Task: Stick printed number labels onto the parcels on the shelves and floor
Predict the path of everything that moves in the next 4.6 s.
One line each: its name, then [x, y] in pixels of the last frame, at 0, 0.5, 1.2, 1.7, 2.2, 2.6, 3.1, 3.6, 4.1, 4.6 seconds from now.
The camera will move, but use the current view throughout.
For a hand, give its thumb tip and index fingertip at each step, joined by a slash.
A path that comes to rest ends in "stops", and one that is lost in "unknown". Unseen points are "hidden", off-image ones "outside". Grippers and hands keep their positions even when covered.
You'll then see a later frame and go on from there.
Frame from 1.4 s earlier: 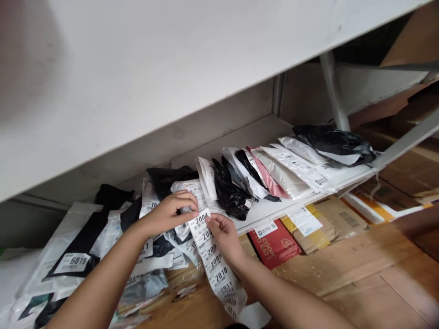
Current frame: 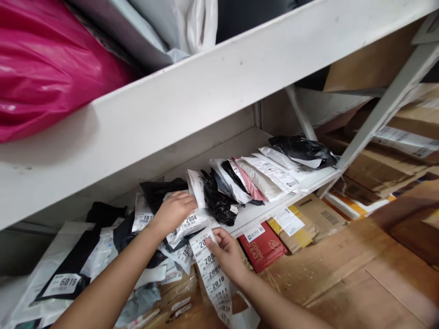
strip of printed number labels: [214, 276] [204, 262] [204, 259] [205, 260] [202, 253] [221, 274] [202, 249] [196, 247] [207, 255] [233, 277]
left hand: [198, 211]/[196, 211] [191, 213]/[201, 217] [203, 208]/[203, 206] [207, 214]/[202, 212] [205, 209]/[204, 207] [205, 207]/[202, 200] [203, 213]/[200, 216] [202, 205]/[201, 205] [200, 199]/[199, 201] [211, 207]/[217, 199]
right hand: [208, 242]/[210, 243] [203, 219]/[200, 224] [209, 211]/[207, 218] [208, 209]/[209, 218] [210, 212]/[209, 222] [217, 234]/[227, 251] [205, 215]/[201, 216] [204, 213]/[201, 217] [206, 213]/[207, 218] [226, 240]/[225, 243]

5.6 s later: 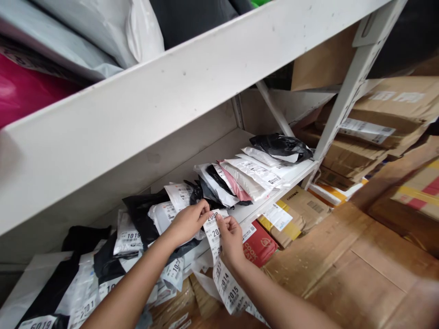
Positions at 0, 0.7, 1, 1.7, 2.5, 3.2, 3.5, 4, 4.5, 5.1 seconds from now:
strip of printed number labels: [221, 263] [226, 270] [247, 280] [249, 266] [238, 258] [238, 259] [244, 259] [248, 268] [247, 268] [242, 262]
crumpled black parcel: [200, 206] [209, 204] [215, 207] [210, 208] [207, 210] [205, 207] stops
left hand: [212, 213]/[208, 215] [218, 208]/[210, 208] [218, 209]/[214, 200] [215, 218]/[221, 209] [219, 202]/[220, 206] [218, 202]/[216, 203] [219, 202]/[216, 205] [220, 203]/[217, 204] [209, 198]/[209, 188] [211, 213]/[214, 220]

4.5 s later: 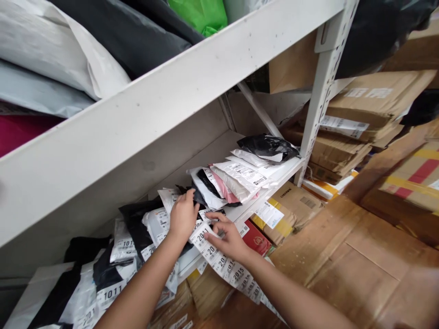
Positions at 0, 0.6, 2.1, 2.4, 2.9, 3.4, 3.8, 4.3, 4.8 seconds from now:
strip of printed number labels: [228, 267] [225, 262] [217, 249] [220, 251] [225, 265] [228, 272] [230, 258] [229, 249] [234, 252]
left hand: [196, 203]/[196, 193] [197, 217]/[200, 224] [208, 205]/[206, 208] [207, 206]/[207, 207] [208, 207]/[209, 208] [208, 207]/[208, 208] [200, 206]/[202, 206] [227, 245]/[217, 207] [232, 251]/[232, 233]
right hand: [207, 235]/[218, 239] [210, 234]/[219, 239] [211, 209]/[215, 219] [212, 213]/[215, 220] [216, 221]/[218, 228] [225, 233]/[232, 246] [235, 230]/[236, 231] [237, 219]/[238, 222] [237, 224]/[238, 227]

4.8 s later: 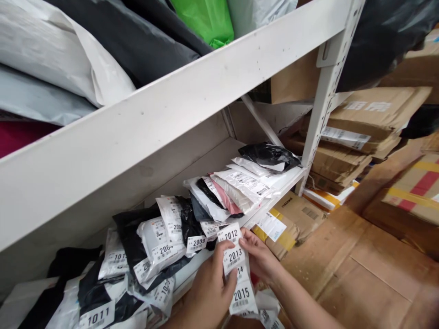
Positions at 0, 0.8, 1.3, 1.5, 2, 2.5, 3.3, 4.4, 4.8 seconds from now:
strip of printed number labels: [237, 272] [231, 281] [228, 273] [225, 269] [224, 270] [223, 279] [229, 301] [238, 269] [235, 267]
left hand: [234, 272]/[234, 249] [202, 230]/[208, 233] [201, 226]/[212, 226] [199, 229]/[211, 226] [206, 219]/[207, 223] [206, 220]/[207, 221] [211, 220]/[207, 214] [213, 212]/[214, 216] [214, 211]/[212, 211]
right hand: [240, 240]/[241, 243] [220, 241]/[223, 244] [215, 229]/[214, 232] [213, 223]/[216, 231] [212, 224]/[216, 232] [220, 232]/[217, 234] [222, 254]/[225, 266] [219, 218]/[216, 224] [216, 215]/[221, 227]

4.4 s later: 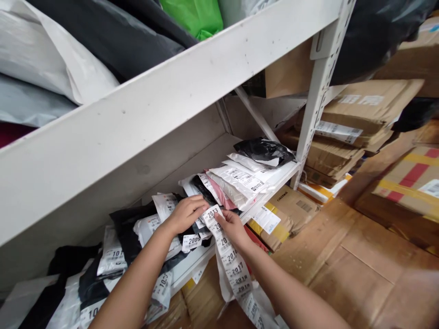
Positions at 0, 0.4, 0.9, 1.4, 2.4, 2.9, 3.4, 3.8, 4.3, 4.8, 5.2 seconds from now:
strip of printed number labels: [232, 260] [229, 259] [228, 260] [249, 274] [252, 278] [254, 258] [255, 239] [256, 247] [262, 261] [249, 271] [245, 269]
black mailer with white label: [205, 191] [205, 191] [205, 191] [204, 190] [213, 190] [215, 187] [218, 184] [213, 186] [211, 189] [202, 194] [203, 198]
pink mailer: [219, 194] [219, 194] [219, 194] [219, 194] [219, 194] [219, 194] [229, 187] [227, 188] [228, 190] [223, 191] [224, 190]
left hand: [208, 207]/[210, 211] [210, 206]/[207, 207] [212, 205]/[208, 207] [213, 204]/[208, 206] [216, 199]/[214, 189] unknown
right hand: [214, 213]/[212, 219] [211, 210]/[216, 221] [216, 213]/[217, 223] [229, 223]/[237, 233] [230, 227]/[234, 234] unknown

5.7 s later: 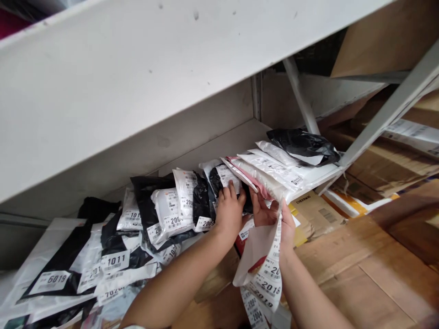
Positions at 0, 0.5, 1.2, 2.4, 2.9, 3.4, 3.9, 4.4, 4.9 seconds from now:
strip of printed number labels: [270, 270] [271, 268] [260, 254] [259, 252] [254, 237] [263, 246] [286, 263] [291, 256] [270, 246]
black mailer with white label: [225, 181] [225, 182] [236, 180] [242, 179] [241, 177] [243, 183] [245, 173] [243, 174] [242, 174]
pink mailer: [247, 177] [248, 178] [251, 185] stops
left hand: [249, 213]/[242, 188] [247, 211]/[242, 188] [236, 195]/[243, 192] [251, 201]/[243, 201] [247, 198]/[239, 202] [250, 197]/[242, 199] [259, 199]/[265, 197] [249, 202]/[255, 205] [260, 195]/[254, 198]
right hand: [280, 195]/[273, 189] [280, 196]/[271, 189] [264, 219]/[264, 224] [252, 199]/[251, 213] [254, 202]/[253, 213] [265, 219]/[270, 235] [281, 223]/[276, 227] [282, 210]/[272, 209] [260, 199]/[258, 209]

